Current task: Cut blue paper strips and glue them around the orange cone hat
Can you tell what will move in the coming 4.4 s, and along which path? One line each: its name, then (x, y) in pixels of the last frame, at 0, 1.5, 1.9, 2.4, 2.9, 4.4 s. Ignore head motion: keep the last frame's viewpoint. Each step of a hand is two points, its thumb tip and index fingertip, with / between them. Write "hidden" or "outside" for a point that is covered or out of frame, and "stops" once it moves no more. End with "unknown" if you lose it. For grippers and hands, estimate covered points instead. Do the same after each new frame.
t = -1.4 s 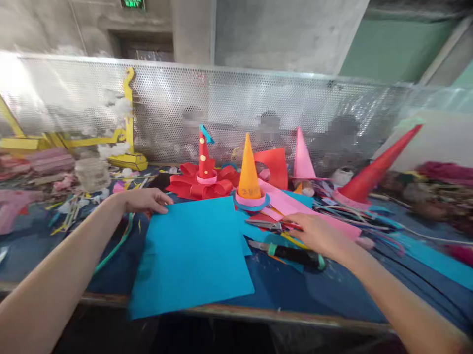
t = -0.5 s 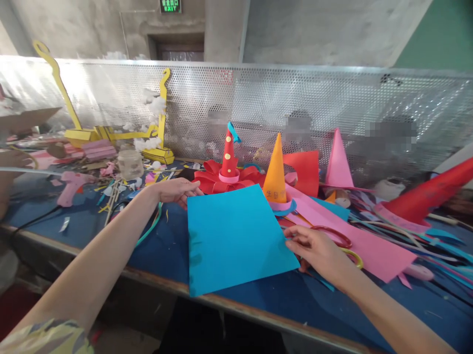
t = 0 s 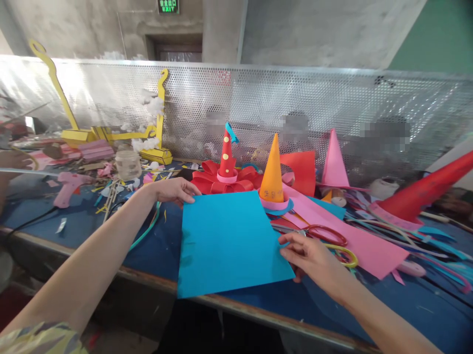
large blue paper sheet: (231, 243) (223, 281) (218, 285) (215, 291) (217, 284) (217, 294)
left hand: (196, 203)/(201, 198) (220, 221)/(227, 213) (212, 227)/(219, 227) (211, 236)/(217, 238) (203, 243)/(216, 238) (220, 229)/(224, 235)
right hand: (278, 246)/(277, 244) (266, 228)/(250, 218) (251, 239)/(247, 233) (253, 244)/(244, 241) (263, 251)/(248, 243) (258, 241)/(252, 243)

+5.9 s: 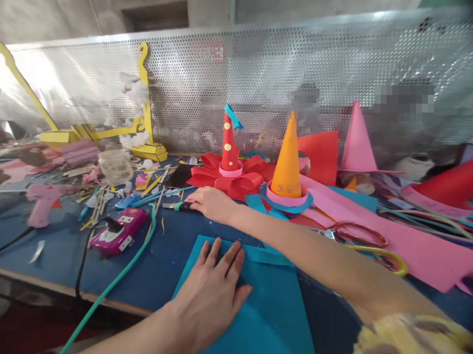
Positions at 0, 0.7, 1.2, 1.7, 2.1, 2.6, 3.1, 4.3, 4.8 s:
large blue paper sheet: (251, 307) (247, 319) (266, 322) (262, 317) (254, 315) (268, 309) (262, 302) (266, 294) (244, 340)
black and green utility knife: (182, 206) (195, 208) stops
left hand: (249, 287)/(245, 254) (247, 237)/(236, 240) (268, 238)/(258, 242) (263, 236)/(254, 241) (255, 233)/(246, 239) (243, 227)/(237, 229) (247, 225)/(236, 219) (239, 213)/(242, 213) (213, 258)/(220, 249)
right hand: (195, 206)/(192, 206) (267, 247)/(272, 247) (280, 248)/(303, 242) (292, 256)/(308, 259) (302, 261)/(318, 266) (311, 256)/(327, 264) (317, 252)/(321, 262) (329, 234)/(304, 229) (331, 333)/(301, 309)

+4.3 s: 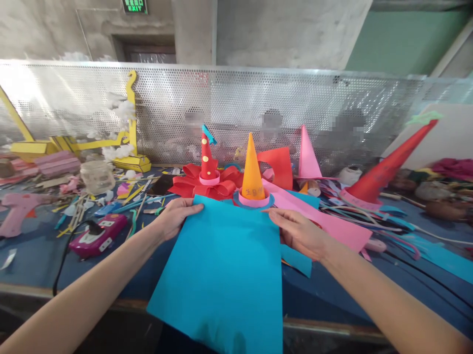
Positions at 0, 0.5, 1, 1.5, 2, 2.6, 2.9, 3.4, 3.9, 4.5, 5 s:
large blue paper sheet: (225, 267) (205, 301) (225, 299) (225, 293) (219, 292) (216, 306) (218, 304) (222, 302) (231, 304) (231, 307) (219, 306)
left hand: (207, 209)/(211, 209) (185, 246)/(192, 239) (212, 239)/(220, 236) (216, 228)/(217, 232) (213, 236)/(219, 231) (209, 241)/(213, 247) (208, 249)/(215, 247) (193, 258)/(210, 249) (225, 268)/(224, 246) (220, 267)/(218, 245) (201, 267)/(204, 245)
right hand: (266, 216)/(257, 218) (268, 288)/(247, 273) (259, 236)/(250, 232) (249, 231)/(241, 232) (248, 235)/(241, 227) (253, 251)/(246, 254) (254, 255)/(243, 249) (254, 259)/(245, 251) (267, 249)/(248, 255) (263, 259)/(248, 254) (273, 262)/(254, 253)

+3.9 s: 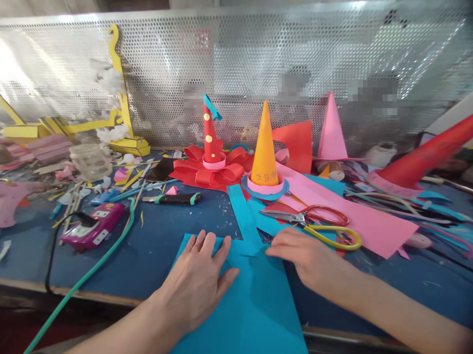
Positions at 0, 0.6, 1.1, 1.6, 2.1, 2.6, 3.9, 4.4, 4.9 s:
large blue paper sheet: (240, 307) (240, 309) (226, 307) (227, 303) (222, 299) (223, 273) (179, 149) (172, 147) (162, 141)
scissors with red and yellow handles: (308, 221) (308, 221) (308, 221) (308, 221) (308, 221) (308, 221) (311, 217) (282, 220) (289, 226)
left hand: (233, 266)/(231, 239) (227, 264)/(224, 238) (205, 263)/(209, 238) (194, 259)/(195, 234) (198, 244)/(193, 219) (209, 205)/(213, 189) (218, 174)/(216, 172) (213, 171)/(209, 164) (199, 163)/(211, 163)
right hand: (283, 246)/(259, 251) (277, 255)/(259, 248) (288, 259)/(266, 248) (290, 261)/(269, 250) (275, 252)/(265, 241) (278, 241)/(278, 244) (344, 222)/(308, 203) (291, 240)/(265, 222) (296, 238)/(281, 213)

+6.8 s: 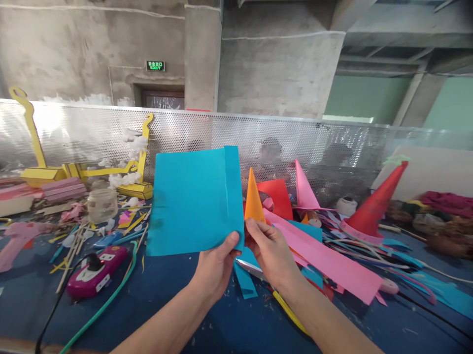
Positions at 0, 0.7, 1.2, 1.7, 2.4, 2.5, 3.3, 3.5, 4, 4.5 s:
large blue paper sheet: (196, 202) (201, 204) (203, 205) (196, 209) (199, 263) (201, 262) (202, 240) (200, 242) (193, 267) (197, 290)
left hand: (237, 231)/(233, 220) (247, 240)/(237, 222) (250, 245)/(247, 248) (247, 240)/(244, 235) (239, 222)/(226, 233) (237, 221)/(224, 232) (228, 207)/(216, 207) (228, 206)/(214, 207) (219, 211)/(212, 218) (216, 242)/(206, 244)
right hand: (248, 220)/(243, 236) (252, 209)/(245, 226) (250, 205)/(250, 216) (244, 221)/(243, 230) (240, 224)/(238, 238) (239, 225)/(237, 237) (251, 225)/(250, 232) (253, 223)/(252, 230) (263, 238)/(246, 235) (243, 247)/(267, 259)

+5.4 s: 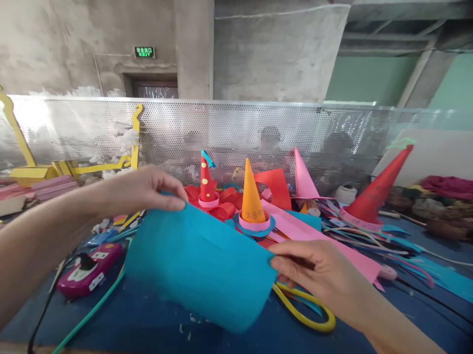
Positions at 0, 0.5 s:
right hand: (268, 259)/(276, 273) (249, 300)/(252, 290)

